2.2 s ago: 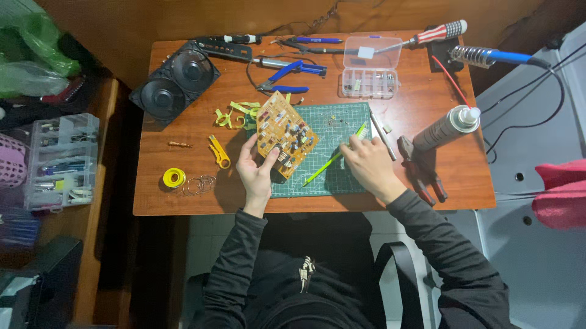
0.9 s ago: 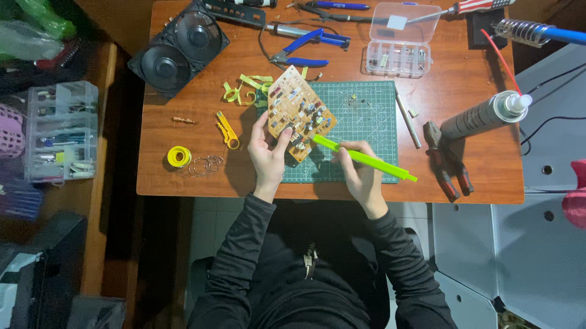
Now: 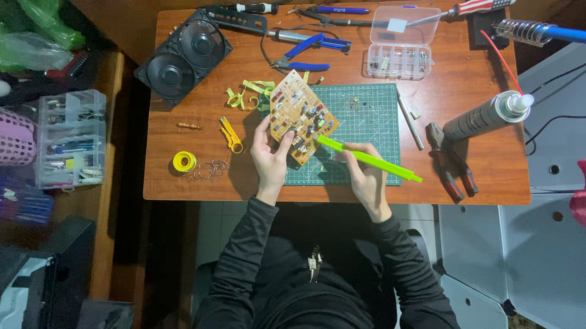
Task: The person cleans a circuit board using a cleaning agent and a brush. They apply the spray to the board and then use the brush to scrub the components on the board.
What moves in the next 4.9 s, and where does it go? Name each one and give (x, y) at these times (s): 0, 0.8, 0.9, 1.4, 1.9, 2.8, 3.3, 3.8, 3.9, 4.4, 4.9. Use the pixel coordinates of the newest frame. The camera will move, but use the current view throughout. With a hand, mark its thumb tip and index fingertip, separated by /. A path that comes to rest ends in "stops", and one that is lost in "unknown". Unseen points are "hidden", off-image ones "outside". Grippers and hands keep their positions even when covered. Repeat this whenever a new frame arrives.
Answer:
lime green brush: (368, 159) (367, 159) (367, 159) (368, 159) (370, 159) (371, 161) (370, 162) (372, 163) (368, 166) (371, 164) (382, 160)
left hand: (291, 134)/(270, 115) (291, 134)/(270, 117) (290, 134)/(270, 117) (292, 134)/(270, 117) (291, 134)/(270, 117) (291, 134)/(269, 117) (290, 134)/(269, 117) (291, 134)/(270, 117) (291, 134)/(271, 117) (296, 136)/(270, 115) (305, 142)/(270, 111)
right hand: (345, 151)/(344, 145) (344, 154)/(341, 150) (343, 155)/(340, 151) (346, 154)/(343, 151) (347, 152)/(345, 148) (350, 156)/(345, 153) (347, 154)/(345, 154) (349, 154)/(346, 155) (343, 158)/(343, 158) (344, 155)/(344, 153) (358, 145)/(353, 142)

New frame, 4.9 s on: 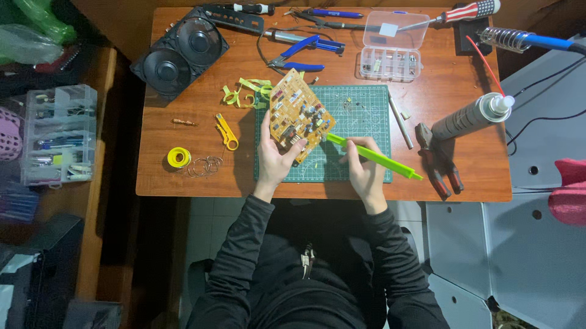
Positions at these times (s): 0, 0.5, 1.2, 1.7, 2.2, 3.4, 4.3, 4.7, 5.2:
lime green brush: (374, 157) (370, 159) (369, 159) (366, 161) (370, 161) (365, 159) (369, 161) (361, 165) (362, 163)
right hand: (351, 143)/(346, 140) (347, 147)/(341, 145) (347, 148)/(341, 146) (343, 149)/(339, 148) (344, 149)/(339, 148) (341, 152)/(336, 149) (345, 150)/(341, 148) (339, 153)/(334, 151) (338, 153)/(334, 149)

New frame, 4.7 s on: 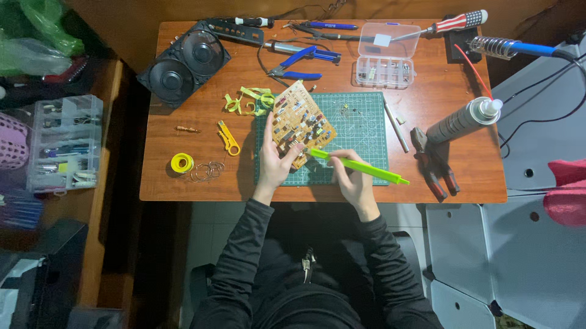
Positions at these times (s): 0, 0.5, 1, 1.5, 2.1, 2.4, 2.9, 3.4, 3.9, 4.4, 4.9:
right hand: (337, 157)/(332, 154) (336, 156)/(332, 153) (330, 158)/(330, 152) (331, 157)/(329, 153) (325, 162)/(323, 159) (326, 161)/(324, 157) (325, 161)/(324, 158) (328, 158)/(326, 155) (331, 157)/(327, 154) stops

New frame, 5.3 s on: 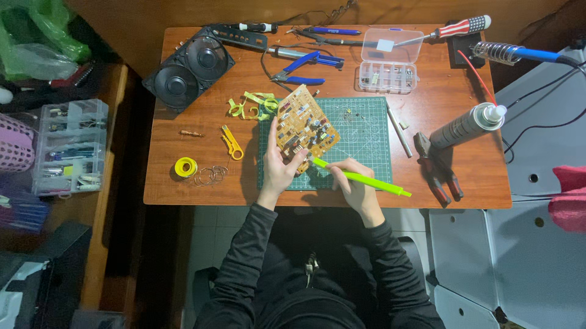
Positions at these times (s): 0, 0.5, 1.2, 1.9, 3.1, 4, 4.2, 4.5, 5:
lime green brush: (362, 178) (364, 177) (368, 177) (372, 173) (369, 176) (366, 180) (360, 180) (360, 178) (372, 175)
right hand: (333, 166)/(327, 166) (338, 162)/(329, 165) (340, 161)/(332, 167) (342, 156)/(333, 167) (339, 159)/(334, 168) (332, 169)/(330, 162) (332, 170)/(328, 165) (333, 170)/(328, 167) (342, 169)/(333, 169)

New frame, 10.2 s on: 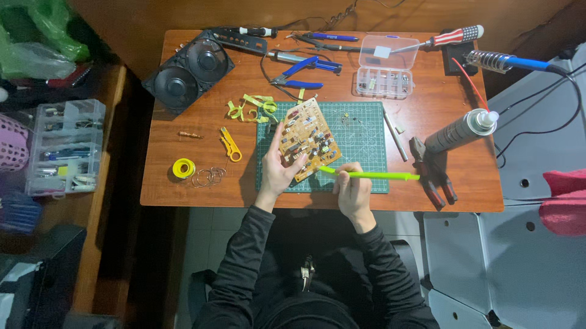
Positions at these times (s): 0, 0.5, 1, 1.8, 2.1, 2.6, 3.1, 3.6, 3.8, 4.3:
lime green brush: (368, 175) (362, 177) (366, 173) (354, 184) (356, 183) (356, 182) (353, 186) (359, 185) stops
right hand: (342, 173)/(336, 173) (340, 172)/(335, 174) (342, 170)/(337, 172) (327, 170)/(323, 166) (330, 168)/(325, 165) (331, 168)/(326, 166) (327, 170)/(323, 166) (327, 174)/(325, 175) (328, 175)/(325, 174) (330, 170)/(325, 168)

